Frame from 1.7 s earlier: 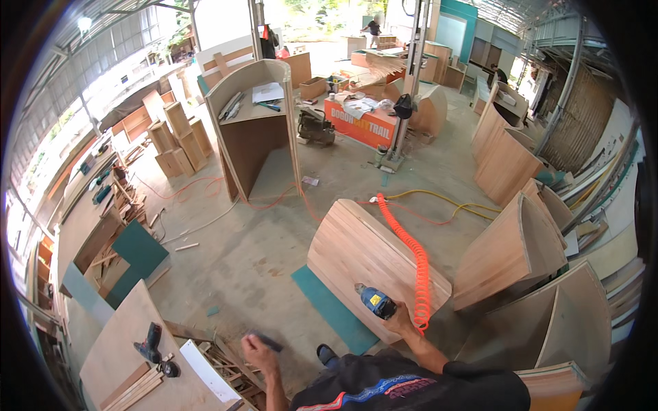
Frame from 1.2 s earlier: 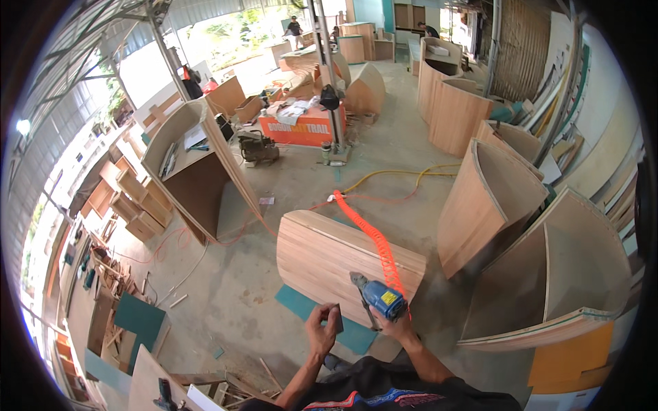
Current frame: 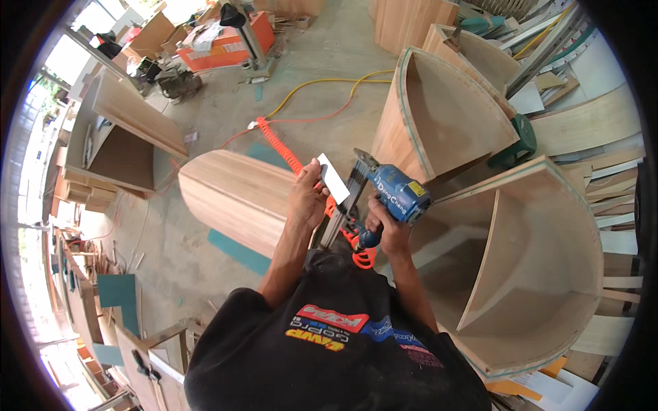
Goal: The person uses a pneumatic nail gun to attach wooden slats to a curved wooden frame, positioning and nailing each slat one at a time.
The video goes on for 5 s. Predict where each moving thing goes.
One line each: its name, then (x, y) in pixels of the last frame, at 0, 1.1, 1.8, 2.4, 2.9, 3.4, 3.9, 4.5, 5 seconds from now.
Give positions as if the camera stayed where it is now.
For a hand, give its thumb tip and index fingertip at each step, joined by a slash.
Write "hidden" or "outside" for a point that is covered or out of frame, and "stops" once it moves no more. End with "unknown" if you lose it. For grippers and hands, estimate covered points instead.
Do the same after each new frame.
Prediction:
blue pneumatic nail gun: (389, 195) (396, 108) (389, 106) (375, 104) (360, 94) (363, 65) (362, 26) (338, 9) (313, 15)
strip of metal nails: (333, 178) (364, 102) hidden hidden hidden hidden hidden hidden hidden
orange coiled air hose: (296, 166) (320, 112) (308, 114) (298, 112) (289, 114) (301, 73) (330, 33) (317, 46) (317, 83)
left hand: (312, 161)/(317, 166) (368, 101)/(360, 92) (364, 100)/(355, 114) (346, 96)/(336, 111) (336, 86)/(325, 107) (271, 95)/(288, 107) (254, 60)/(279, 55) (265, 43)/(285, 33) (300, 134)/(306, 143)
right hand: (372, 204)/(371, 204) (384, 105)/(383, 109) (385, 102)/(380, 108) (370, 102)/(362, 105) (359, 87)/(347, 92) (364, 50)/(353, 54) (361, 12)/(349, 14) (337, 5)/(326, 8) (308, 14)/(303, 21)

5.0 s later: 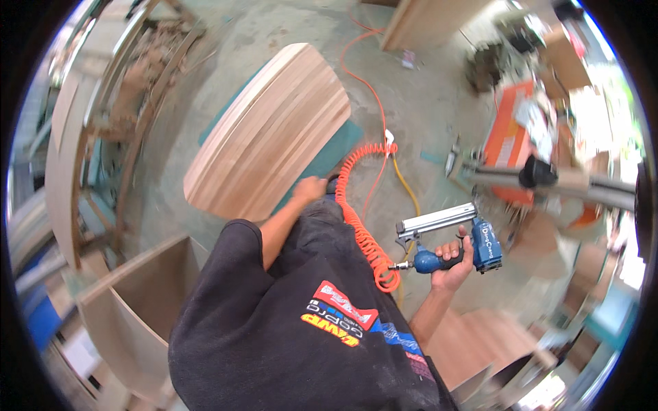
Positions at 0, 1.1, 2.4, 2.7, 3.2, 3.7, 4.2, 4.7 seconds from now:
blue pneumatic nail gun: (468, 245) (308, 179) (240, 233) (242, 241) (243, 239) (242, 241) (236, 236) (234, 236)
orange coiled air hose: (352, 218) (323, 212) (276, 247) (268, 251) stops
left hand: (325, 179)/(317, 183) (220, 246)/(216, 244) (213, 245)/(210, 237) stops
right hand: (471, 239)/(463, 227) (313, 187)/(314, 179) (248, 229)/(234, 234) (249, 237)/(237, 240) (250, 236)/(238, 238) (249, 239)/(237, 239) (245, 234)/(233, 235) (242, 234)/(232, 235)

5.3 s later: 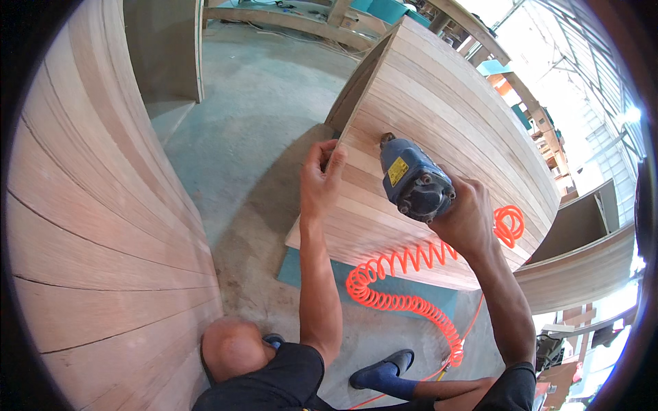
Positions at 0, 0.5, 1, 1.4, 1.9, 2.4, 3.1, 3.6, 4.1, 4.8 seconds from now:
blue pneumatic nail gun: (414, 179) (417, 172) (434, 148) (442, 135) (448, 118) (461, 111) (458, 284) (463, 287) (452, 284) (453, 281)
orange coiled air hose: (359, 287) (361, 284) (364, 285) (366, 286) (368, 285) (370, 286) (415, 305) (389, 314) (374, 329) (371, 330)
left hand: (342, 149)/(338, 145) (343, 148)/(338, 145) (341, 148)/(337, 146) (341, 148)/(337, 145) (341, 147)/(337, 144) (342, 147)/(339, 145) (364, 56)/(367, 59) (368, 65)/(365, 58) (308, 184)/(308, 187) (287, 228)/(295, 225)
right hand: (432, 206)/(428, 177) (433, 200)/(431, 173) (452, 178)/(451, 170) (451, 164)/(452, 156) (447, 146)/(453, 139) (448, 140)/(455, 132) (451, 300)/(457, 294) (461, 300)/(462, 296) (447, 300)/(451, 298) (445, 298)/(451, 299)

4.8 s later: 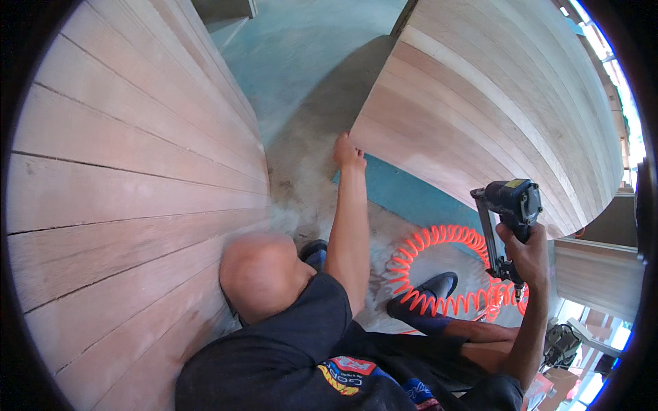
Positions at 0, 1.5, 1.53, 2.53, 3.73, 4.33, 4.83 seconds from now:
blue pneumatic nail gun: (511, 211) (340, 162) (339, 161) (435, 137) (443, 127) (445, 120) (420, 149)
orange coiled air hose: (416, 247) (440, 219) (439, 219) (405, 205) (395, 196) (395, 195) (398, 203)
right hand: (500, 228)/(506, 232) (363, 179)/(360, 146) (361, 179)/(358, 146) (455, 164)/(450, 117) (454, 157)/(456, 116) (453, 148)/(458, 109) (440, 173)/(437, 135)

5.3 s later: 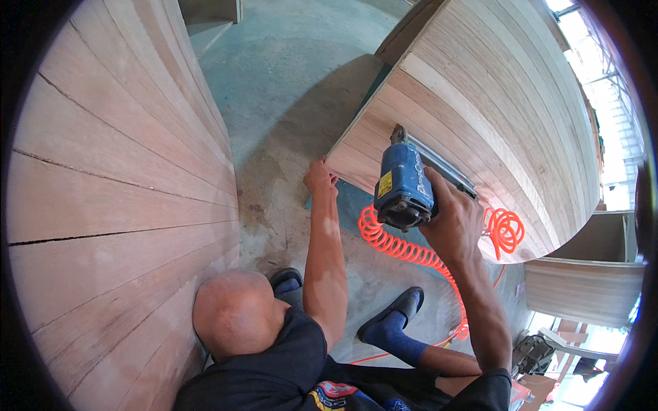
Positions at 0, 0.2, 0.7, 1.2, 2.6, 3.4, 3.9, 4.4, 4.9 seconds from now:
blue pneumatic nail gun: (405, 183) (404, 183) (391, 193) (390, 193) (378, 199) (367, 205) (368, 204) (363, 211) (363, 209)
orange coiled air hose: (383, 240) (383, 240) (389, 246) (390, 246) (449, 245) (443, 250) stops
right hand: (426, 204)/(426, 174) (424, 203)/(427, 176) (414, 211)/(415, 185) (406, 214)/(411, 184) (393, 218)/(398, 192) (382, 227)/(389, 195) (382, 223)/(389, 194) (380, 230)/(383, 201) (378, 227)/(384, 199)

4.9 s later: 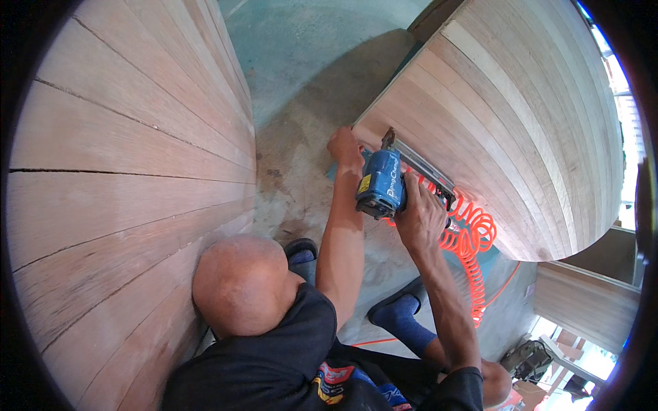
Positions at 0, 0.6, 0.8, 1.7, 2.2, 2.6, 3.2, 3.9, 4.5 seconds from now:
blue pneumatic nail gun: (383, 182) (379, 188) (391, 192) (402, 218) (363, 199) (362, 194) stops
orange coiled air hose: (462, 239) (460, 242) (456, 252) (397, 253) (447, 258) (446, 253) (447, 249) stops
right hand: (398, 203)/(407, 173) (394, 208)/(401, 180) (396, 213)/(406, 196) (396, 234)/(404, 207) (374, 227)/(381, 186) (377, 219)/(381, 177) stops

